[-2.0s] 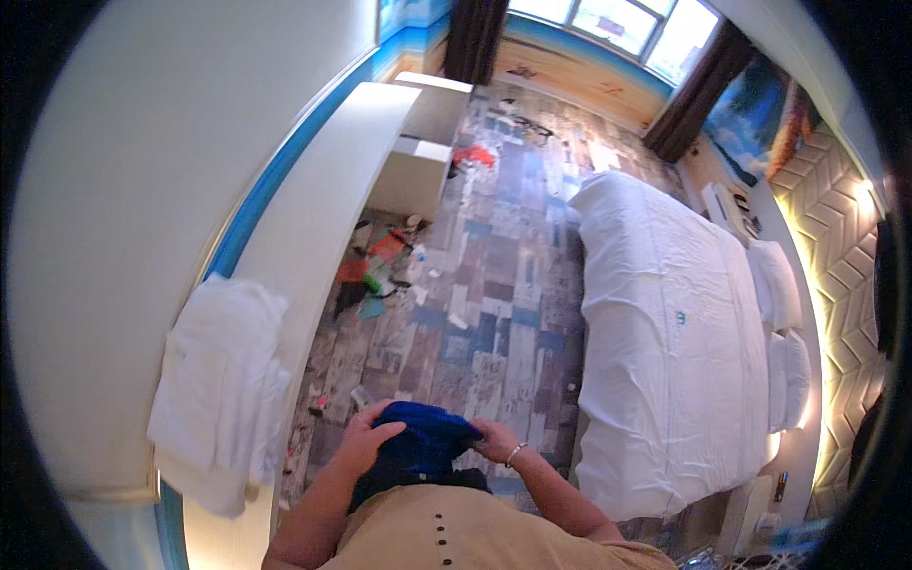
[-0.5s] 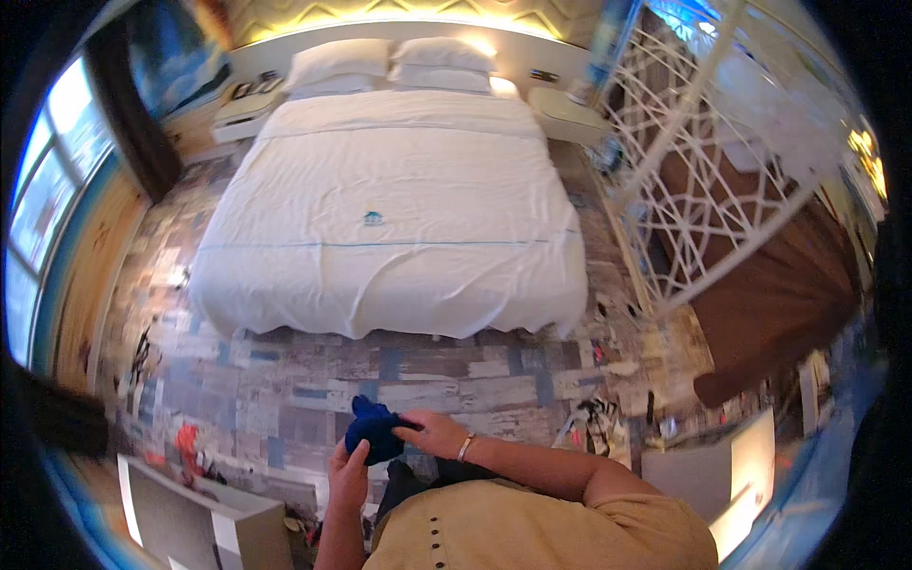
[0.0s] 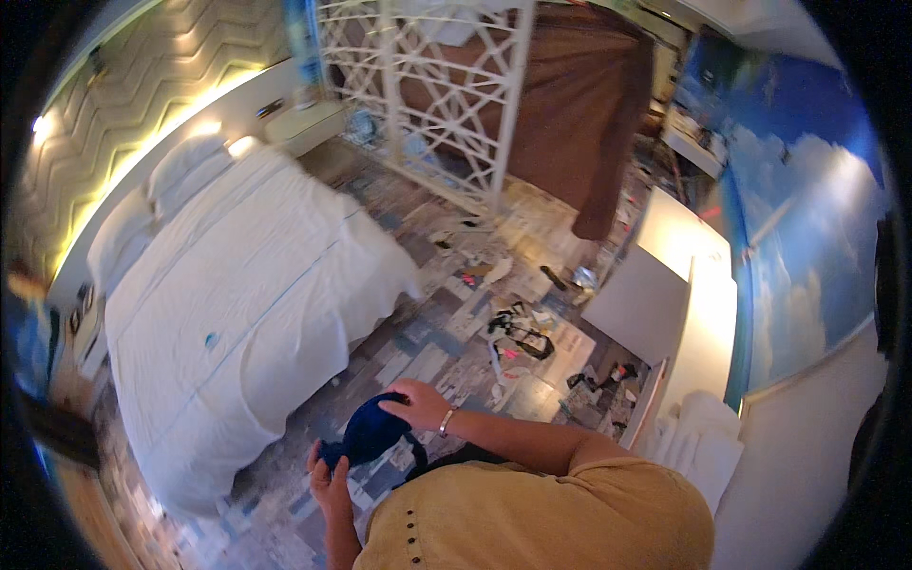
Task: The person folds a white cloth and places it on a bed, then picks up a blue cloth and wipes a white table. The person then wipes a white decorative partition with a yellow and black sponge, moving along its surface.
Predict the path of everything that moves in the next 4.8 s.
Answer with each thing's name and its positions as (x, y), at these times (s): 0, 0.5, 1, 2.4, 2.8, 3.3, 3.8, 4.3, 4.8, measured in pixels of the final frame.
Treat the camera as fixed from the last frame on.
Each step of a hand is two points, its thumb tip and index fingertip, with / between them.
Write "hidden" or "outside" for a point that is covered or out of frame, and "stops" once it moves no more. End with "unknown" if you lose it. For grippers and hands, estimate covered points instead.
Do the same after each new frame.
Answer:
blue cloth: (368, 430) (558, 332) (674, 286) (652, 248) (648, 229) (614, 185) (610, 138) (618, 121) (614, 94)
brown curtain: (549, 100) (549, 100) (549, 100) (502, 94) (437, 92) (443, 84) (459, 95) (431, 73) (431, 73)
left hand: (341, 460)/(331, 447) (559, 343)/(560, 331) (574, 269)/(576, 264) (566, 118)/(569, 108) (518, 95)/(515, 85) (547, 117)/(539, 113) (548, 157)/(547, 167) (528, 136)/(532, 143) (594, 95)/(592, 99)
right hand: (382, 409)/(386, 396) (554, 347)/(554, 326) (685, 294)/(690, 291) (641, 249)/(653, 247) (643, 227)/(645, 221) (621, 186)/(621, 188) (614, 137)/(612, 139) (621, 121)/(620, 122) (616, 95)/(617, 95)

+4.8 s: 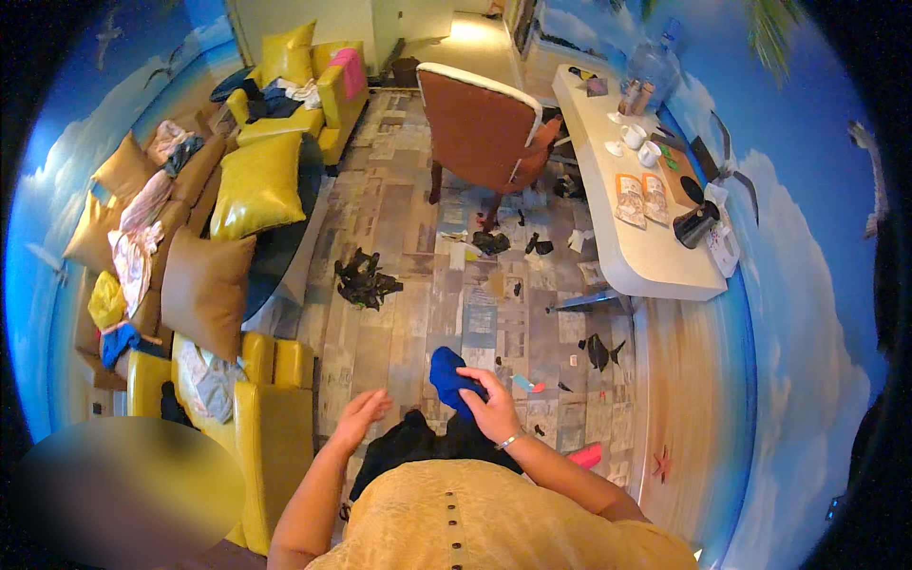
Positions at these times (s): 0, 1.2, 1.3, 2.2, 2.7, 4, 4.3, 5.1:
blue cloth: (453, 380) (509, 142) (528, 122) (531, 79) (538, 91) (398, 155) (370, 162) (300, 100)
yellow and dark grey cleaning cloth: (583, 73) (583, 73) (583, 73) (583, 73) (584, 75) (432, 132) (388, 126) (305, 94)
left hand: (380, 395)/(384, 392) (505, 130)/(506, 124) (522, 109)/(524, 106) (528, 62)/(522, 72) (540, 82)/(539, 88) (390, 144)/(386, 156) (366, 169)/(369, 182) (299, 117)/(297, 128)
right hand: (464, 392)/(462, 374) (526, 151)/(525, 145) (546, 132)/(546, 122) (568, 86)/(573, 83) (572, 85)/(577, 81) (414, 150)/(415, 152) (375, 144)/(372, 147) (307, 86)/(308, 85)

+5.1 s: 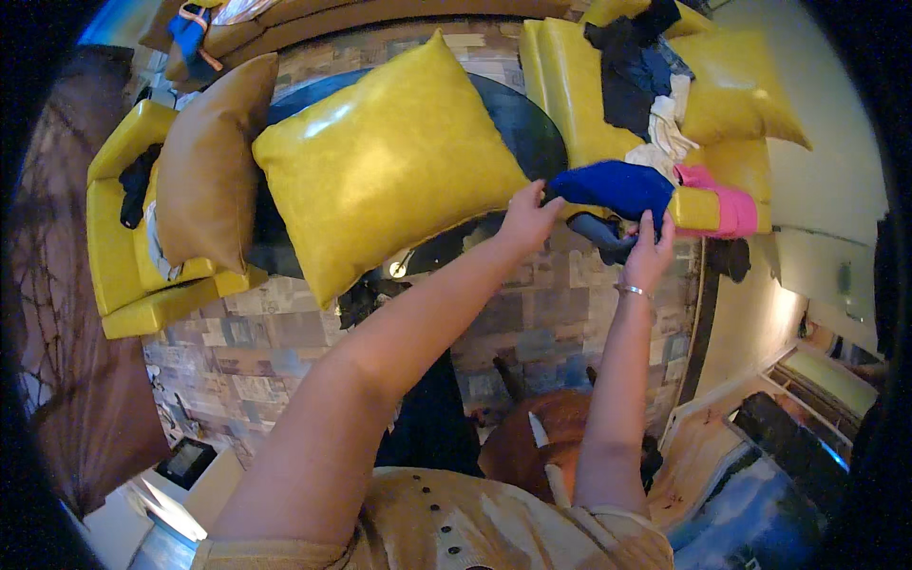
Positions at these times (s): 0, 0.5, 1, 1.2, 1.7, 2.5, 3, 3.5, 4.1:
blue cloth: (613, 188) (577, 230) (559, 245) (521, 262) (492, 277) (470, 302) (432, 285) (429, 253) (429, 253)
yellow and dark grey cleaning cloth: (603, 235) (576, 270) (542, 291) (514, 304) (489, 324) (475, 364) (466, 330) (466, 321) (331, 449)
yellow leather cushion: (388, 164) (387, 169) (385, 163) (388, 168) (384, 106) (395, 149) stops
left hand: (562, 199)/(545, 188) (381, 224)/(412, 230) (356, 248)/(362, 259) (305, 268)/(297, 275) (348, 140)/(350, 152) (304, 258)/(290, 254) (413, 289)/(413, 279) (430, 305)/(420, 294) (351, 432)/(363, 410)
right hand: (647, 212)/(654, 205) (621, 235)/(629, 228) (577, 261)/(581, 255) (545, 271)/(554, 266) (513, 290)/(518, 284) (495, 319)/(503, 305) (474, 284)/(478, 273) (467, 292)/(468, 291) (336, 373)/(338, 369)

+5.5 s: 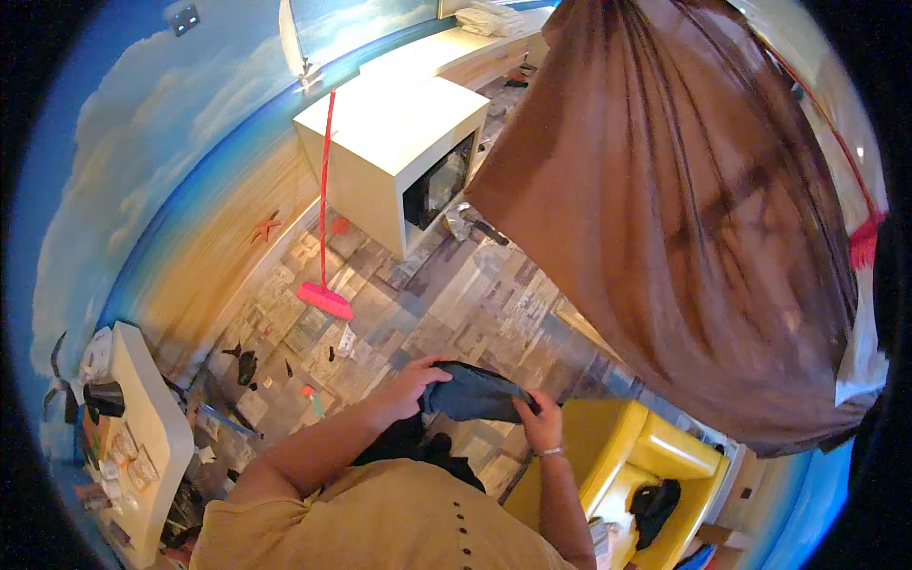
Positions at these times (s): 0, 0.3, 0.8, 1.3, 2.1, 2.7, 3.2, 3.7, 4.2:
yellow and dark grey cleaning cloth: (477, 395) (481, 311) (478, 139) (557, 89) (687, 123) (703, 199) (754, 240) (768, 294) (806, 340)
brown curtain: (677, 221) (677, 221) (677, 192) (735, 235) (671, 304) (671, 543) stops
left hand: (450, 380)/(456, 367) (473, 291)/(470, 296) (478, 142)/(482, 139) (556, 87)/(561, 87) (656, 98)/(665, 102) (706, 177)/(706, 184) (750, 209)/(751, 216) (769, 265)/(768, 272) (805, 321)/(806, 324)
right hand: (513, 402)/(520, 397) (509, 310)/(518, 313) (490, 148)/(484, 148) (587, 98)/(569, 91) (696, 145)/(699, 148) (710, 226)/(709, 226) (750, 263)/(750, 264) (764, 311)/(762, 318) (806, 353)/(804, 359)

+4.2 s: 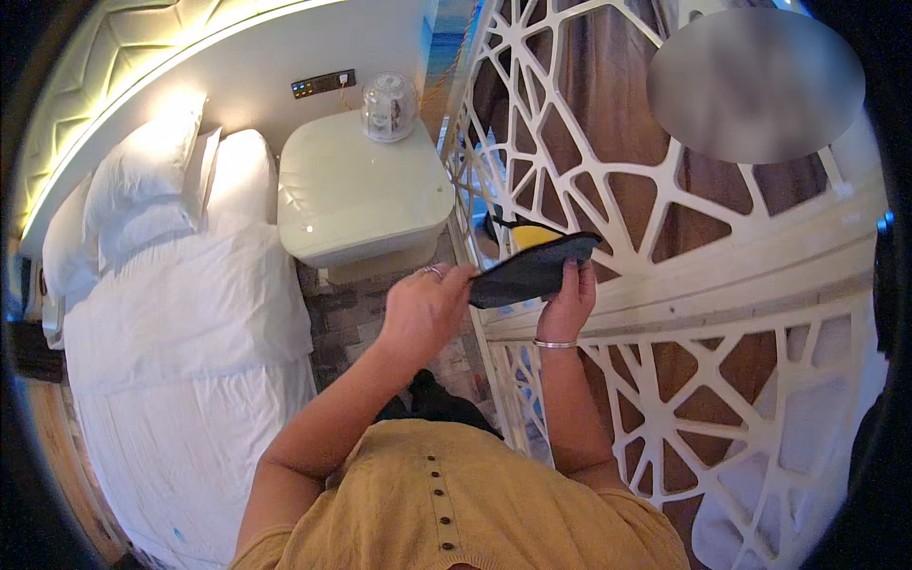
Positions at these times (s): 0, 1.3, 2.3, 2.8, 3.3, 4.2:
yellow and dark grey cleaning cloth: (530, 265) (559, 123) (563, 68) (549, 90) (525, 62) (538, 116)
left hand: (468, 287)/(467, 274) (560, 114)/(549, 101) (570, 62)/(566, 51) (536, 94)/(534, 78) (531, 50)/(520, 49) (514, 95)/(521, 110)
right hand: (572, 261)/(570, 250) (567, 128)/(580, 137) (563, 79)/(578, 82) (546, 91)/(557, 92) (531, 69)/(539, 63) (522, 112)/(526, 95)

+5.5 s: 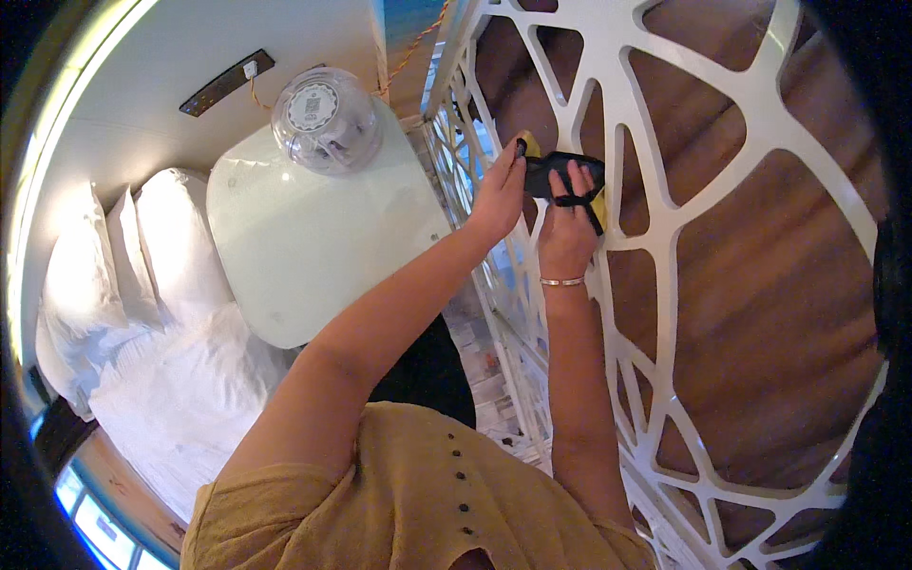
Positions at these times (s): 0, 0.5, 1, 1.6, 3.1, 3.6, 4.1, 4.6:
yellow and dark grey cleaning cloth: (564, 180) (581, 125) (565, 91) (535, 13) (553, 120) (564, 140) (528, 205) (524, 205)
left hand: (526, 159)/(528, 139) (578, 119)/(570, 77) (566, 82)/(566, 53) (524, 3)/outside (552, 117)/(556, 107) (555, 154)/(566, 128) (548, 223)/(551, 191) (552, 230)/(550, 193)
right hand: (558, 192)/(561, 172) (554, 163)/(570, 136) (538, 138)/(542, 120) (522, 79)/(530, 57) (520, 158)/(536, 148) (519, 190)/(535, 180) (523, 234)/(525, 233) (526, 225)/(523, 219)

